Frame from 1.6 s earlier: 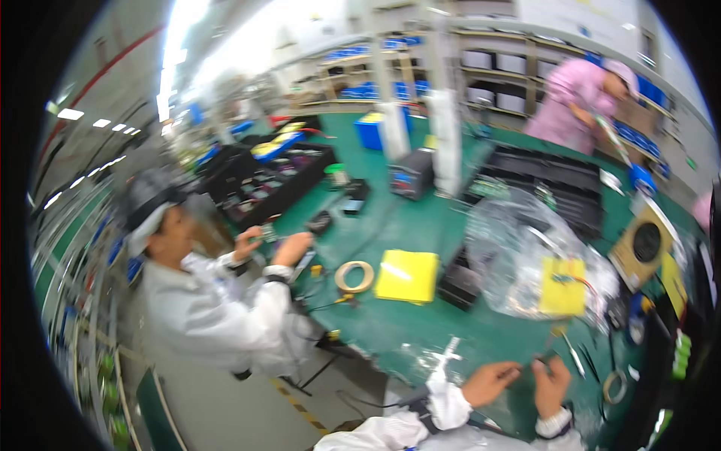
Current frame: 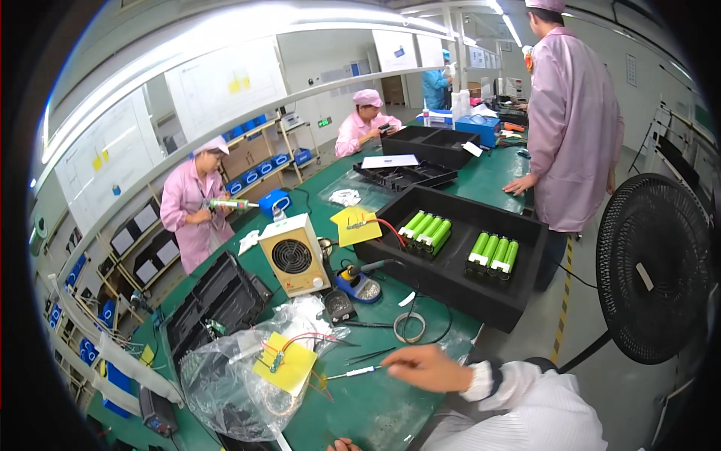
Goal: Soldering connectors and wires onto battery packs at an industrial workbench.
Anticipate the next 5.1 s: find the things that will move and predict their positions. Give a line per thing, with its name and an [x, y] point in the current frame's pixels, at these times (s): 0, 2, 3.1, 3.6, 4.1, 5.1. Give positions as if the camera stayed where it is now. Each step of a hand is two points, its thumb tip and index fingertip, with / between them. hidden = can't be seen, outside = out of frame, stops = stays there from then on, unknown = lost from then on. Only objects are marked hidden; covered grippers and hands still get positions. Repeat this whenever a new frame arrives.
green-cell battery pack: [492, 255] [492, 255] [497, 258] [501, 259] [492, 238] [352, 424]
green adhesive insulation strip: [332, 440] hidden hidden hidden [328, 442] outside
left hand: [339, 442]/[347, 443] [344, 446]/[355, 447] [338, 448]/[342, 448] [339, 448]/[345, 446] [342, 444]/[347, 443] outside
right hand: [393, 372]/[385, 364] [488, 238]/[482, 235] [501, 249]/[481, 250] [509, 247]/[489, 249] [514, 230]/[495, 222] [391, 423]/[365, 405]

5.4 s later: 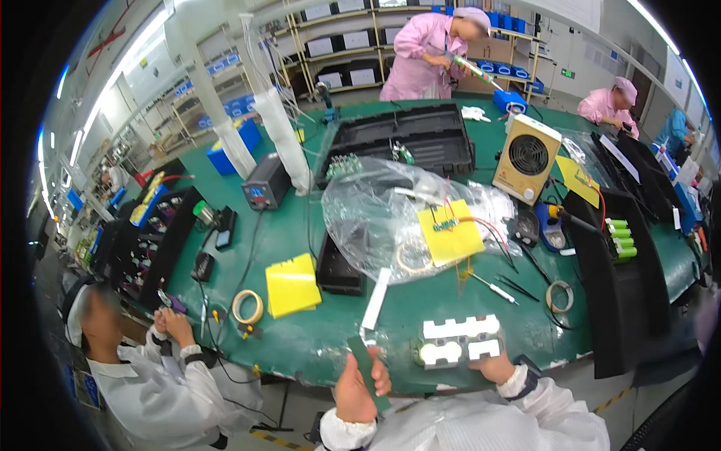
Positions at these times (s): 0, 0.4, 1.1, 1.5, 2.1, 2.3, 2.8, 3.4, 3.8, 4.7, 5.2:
green adhesive insulation strip: [368, 374] [379, 373] [395, 390] [388, 405] [391, 406] [391, 406] [392, 405] [400, 388] hidden hidden [441, 392]
left hand: [345, 355]/[373, 353] [387, 370]/[393, 370] [410, 397]/[397, 371] [407, 407]/[394, 373] [409, 408]/[403, 378] [406, 407]/[404, 379] [399, 408]/[399, 380] [400, 400]/[401, 371] [414, 408]/[418, 381] [441, 398]/[454, 367] [442, 402]/[434, 371]
right hand: [468, 362]/[474, 330] [494, 353]/[503, 316] [420, 393]/[411, 383] [412, 410]/[401, 406] [413, 409]/[403, 404] [414, 408]/[402, 404] [414, 409]/[402, 404] [408, 394]/[404, 395] [425, 399]/[427, 398] [448, 393]/[456, 392] [458, 398]/[460, 392]

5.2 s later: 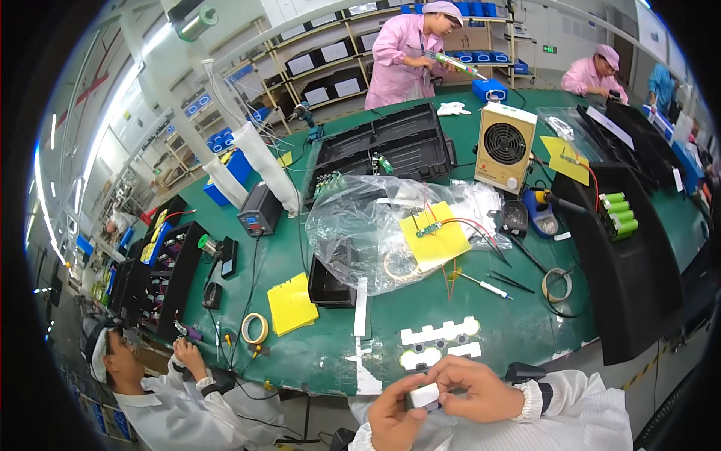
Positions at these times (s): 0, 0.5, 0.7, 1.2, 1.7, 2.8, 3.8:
green adhesive insulation strip: [424, 396] [391, 382] [395, 382] [415, 395] [436, 409] hidden hidden
left hand: [423, 405]/[416, 376] [399, 394]/[387, 388] [403, 400]/[394, 383] [366, 416]/[371, 413] [367, 397]/[376, 394] [267, 408]/[272, 400] [281, 404]/[288, 398]
right hand: [441, 402]/[444, 395] [404, 403]/[401, 386] [409, 399]/[415, 388] [396, 424]/[376, 411] [441, 395]/[430, 389] [554, 249]/[555, 246] [489, 244]/[491, 243]

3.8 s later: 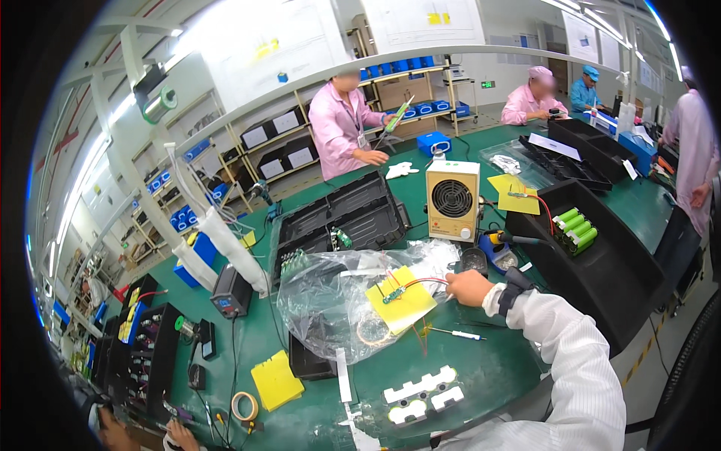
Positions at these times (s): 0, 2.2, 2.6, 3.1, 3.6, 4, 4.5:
green adhesive insulation strip: hidden hidden hidden outside outside [378, 447] outside
left hand: outside outside outside outside/[346, 450] outside/[353, 445] outside/[353, 442] outside/[378, 445]
right hand: [455, 294]/[456, 293] [448, 314]/[455, 296] [435, 305]/[450, 284] [449, 315]/[457, 293] [440, 304]/[450, 277] [489, 426]/[491, 415] [462, 445]/[460, 438]

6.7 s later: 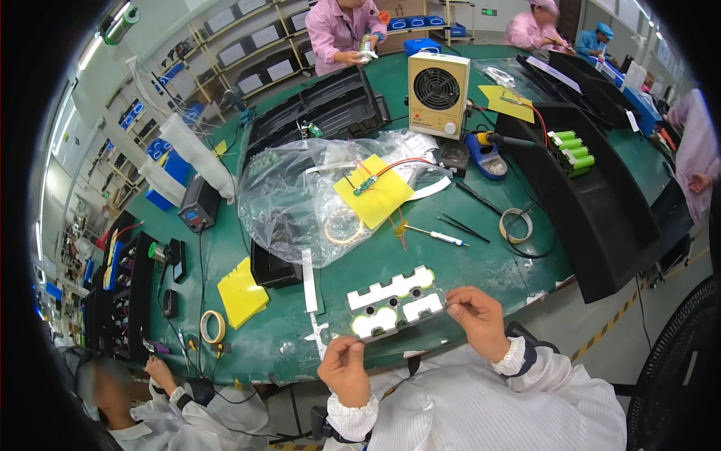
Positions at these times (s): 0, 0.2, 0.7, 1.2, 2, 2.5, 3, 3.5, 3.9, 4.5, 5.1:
green-cell battery pack: [394, 304] [394, 304] [394, 304] [394, 304] [394, 304] [404, 308] [415, 300] [419, 298] [400, 304] [396, 300] [408, 295]
green adhesive insulation strip: [403, 328] [404, 327] [401, 326] [405, 325] [417, 328] [423, 337] [443, 318] [445, 314] [414, 327] [405, 321] [426, 310]
left hand: [357, 341]/[355, 341] [357, 341]/[354, 340] [353, 340]/[350, 339] [358, 339]/[356, 338] [372, 339]/[361, 333] [377, 340]/[371, 332] [380, 323]/[382, 326] [387, 323]/[385, 315] [401, 339]/[362, 321] [400, 320]/[355, 311] [399, 318]/[373, 308]
right hand: [451, 308]/[448, 307] [450, 308]/[448, 306] [449, 307]/[447, 308] [449, 304]/[449, 303] [455, 305]/[458, 300] [457, 310]/[453, 297] [464, 290]/[459, 273] [467, 282]/[463, 271] [435, 325]/[442, 290] [414, 318]/[436, 287] [443, 300]/[450, 274]

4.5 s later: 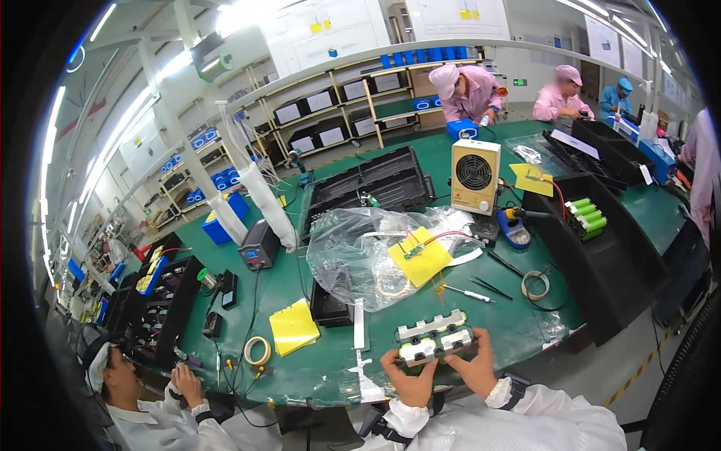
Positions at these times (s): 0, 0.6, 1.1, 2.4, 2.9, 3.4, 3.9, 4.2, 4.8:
green-cell battery pack: [434, 339] [442, 338] [434, 344] [419, 345] [429, 342] stops
green adhesive insulation strip: [438, 361] [457, 353] [435, 364] hidden hidden hidden hidden hidden hidden
white-backed insulation strip: [359, 324] [359, 324] [359, 324] [359, 324] [359, 324] [362, 322] [356, 323] [341, 339] hidden
left hand: [434, 361]/[397, 350] [433, 359]/[412, 348] [396, 366]/[393, 361] [443, 384]/[417, 365] [421, 373]/[406, 339] [371, 341]/[358, 341] [357, 347]/[354, 347] [345, 364]/[344, 364] [411, 409]/[408, 401]
right hand: [446, 359]/[466, 334] [471, 345]/[479, 325] [475, 340]/[469, 333] [435, 398]/[436, 375] [441, 395]/[436, 390] [440, 390]/[436, 386] [441, 386]/[439, 381] [439, 392]/[436, 387] [422, 387]/[416, 382]

